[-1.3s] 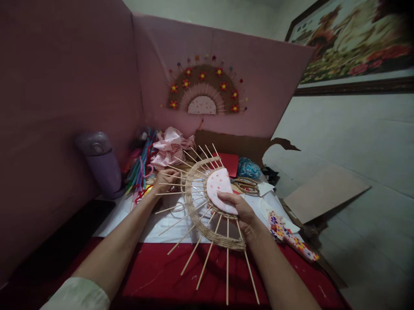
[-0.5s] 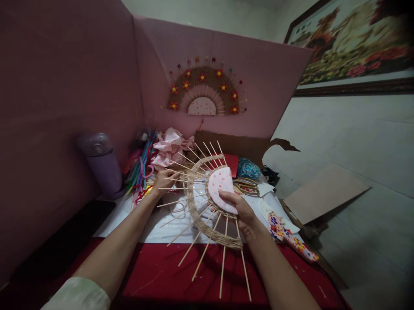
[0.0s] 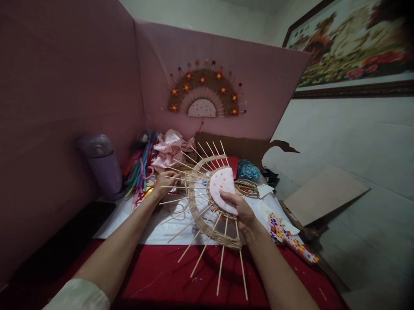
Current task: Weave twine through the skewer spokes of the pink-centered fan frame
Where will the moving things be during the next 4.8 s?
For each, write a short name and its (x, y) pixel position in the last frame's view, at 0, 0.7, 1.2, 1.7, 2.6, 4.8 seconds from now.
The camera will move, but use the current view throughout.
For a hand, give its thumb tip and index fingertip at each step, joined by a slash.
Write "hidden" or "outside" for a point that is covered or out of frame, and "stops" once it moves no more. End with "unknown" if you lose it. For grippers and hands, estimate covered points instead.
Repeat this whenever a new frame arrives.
pink-centered skewer fan frame: (211, 195) (206, 198) (205, 199) (208, 199) (208, 198) (201, 203)
right hand: (220, 193)/(214, 192) (216, 197)/(209, 198) (216, 198)/(208, 198) (218, 198)/(211, 197) (217, 198)/(211, 198) (212, 203)/(204, 203)

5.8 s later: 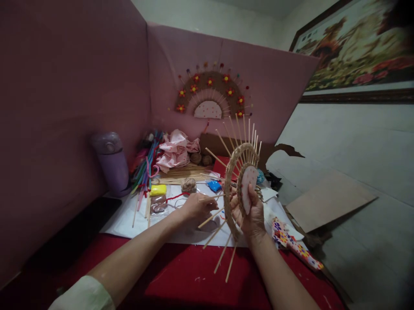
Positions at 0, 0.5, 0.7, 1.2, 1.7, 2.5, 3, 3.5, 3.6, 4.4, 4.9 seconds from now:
pink-centered skewer fan frame: (241, 188) (266, 176) (266, 176) (267, 177) (264, 177) (264, 176) stops
red pipe cleaner: (173, 197) (171, 196) (169, 195) (166, 194) (180, 198) (182, 200) (128, 155) (156, 181) (157, 180) (158, 163) hidden
loose jute twine strand: (181, 203) (192, 200) (186, 208) stops
left hand: (215, 205)/(216, 208) (193, 183)/(194, 180) (187, 182)/(190, 181) (174, 174)/(179, 176) (181, 182)/(181, 184) (173, 184)/(175, 187) (155, 157)/(161, 154) (155, 179)/(160, 174) (155, 180)/(159, 177) (156, 166)/(159, 165) (182, 174)/(183, 168)
right hand: (247, 185)/(238, 183) (270, 183)/(259, 177) (271, 183)/(260, 177) (272, 183)/(263, 178) (270, 183)/(262, 179) (269, 183)/(260, 178) (265, 183)/(258, 179) stops

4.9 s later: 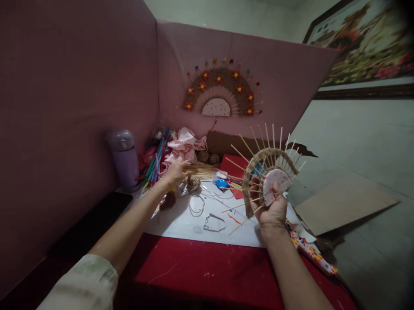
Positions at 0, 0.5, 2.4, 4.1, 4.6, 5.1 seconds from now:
pink-centered skewer fan frame: (270, 175) (270, 175) (264, 174) (239, 178) (217, 189) (206, 181)
small jute twine ball: (193, 183) (196, 172) (201, 169) hidden hidden hidden
loose jute twine strand: (197, 205) (197, 205) (197, 205) hidden hidden (225, 207)
left hand: (189, 172)/(190, 166) (201, 173)/(198, 165) (237, 216)/(240, 225) (213, 184)/(220, 189) (203, 176)/(209, 175) (196, 172)/(198, 169)
right hand: (274, 182)/(266, 178) (274, 183)/(267, 178) (266, 183)/(261, 179) (224, 194)/(221, 189) (222, 193)/(222, 191) (232, 188)/(231, 187)

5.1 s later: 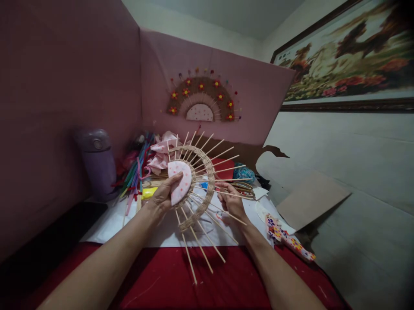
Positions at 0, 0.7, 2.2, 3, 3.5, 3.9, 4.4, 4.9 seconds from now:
pink-centered skewer fan frame: (192, 183) (180, 173) (180, 175) (175, 173) (172, 171) (170, 171) (179, 175) (182, 174)
loose jute twine strand: (212, 207) (206, 211) (200, 217) (203, 217) (202, 210) (200, 211) (197, 216) (198, 220)
left hand: (181, 174)/(183, 171) (172, 170)/(173, 166) (172, 171)/(173, 167) (167, 169)/(167, 166) (165, 167)/(163, 165) (163, 167)/(161, 164) (170, 170)/(170, 167) (175, 171)/(177, 169)
right hand: (218, 188)/(218, 188) (220, 189)/(219, 191) (207, 204)/(208, 210) (213, 197)/(209, 205) (216, 194)/(217, 201) (211, 202)/(209, 204) (204, 201)/(205, 208) (201, 204)/(201, 209)

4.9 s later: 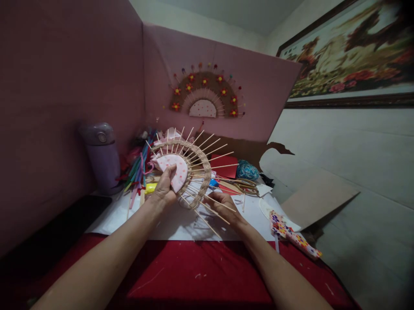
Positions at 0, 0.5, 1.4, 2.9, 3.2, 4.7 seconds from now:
pink-centered skewer fan frame: (185, 169) (187, 168) (180, 162) (192, 147) (202, 154) (195, 145)
loose jute twine strand: (202, 211) (203, 212) (204, 211) (206, 190) (205, 193) (211, 187)
left hand: (178, 166)/(180, 164) (185, 171)/(185, 166) (180, 166)/(179, 163) (189, 146)/(191, 144) (200, 154)/(202, 153) (196, 149)/(196, 151)
right hand: (204, 198)/(204, 204) (208, 191)/(209, 200) (210, 193)/(210, 202) (224, 183)/(219, 183) (214, 188)/(211, 193) (224, 184)/(224, 187)

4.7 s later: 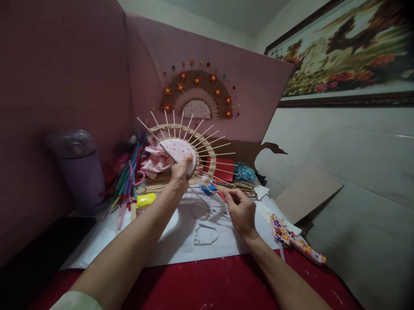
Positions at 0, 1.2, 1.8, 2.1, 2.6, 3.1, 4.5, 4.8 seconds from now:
pink-centered skewer fan frame: (191, 151) (211, 162) (207, 162) (200, 159) (189, 157) (196, 159) (211, 167) (231, 157)
loose jute twine strand: (211, 196) (224, 205) (222, 202) (220, 199) (219, 195) (223, 194) (228, 203) (231, 209)
left hand: (193, 155)/(192, 157) (210, 167)/(209, 165) (207, 168)/(206, 167) (201, 164)/(200, 162) (191, 159)/(191, 157) (197, 163)/(196, 160) (208, 172)/(210, 168) (217, 171)/(220, 169)
right hand: (225, 192)/(224, 195) (228, 191)/(228, 193) (230, 189)/(230, 191) (230, 189)/(229, 191) (232, 190)/(230, 191) (235, 189)/(233, 189) stops

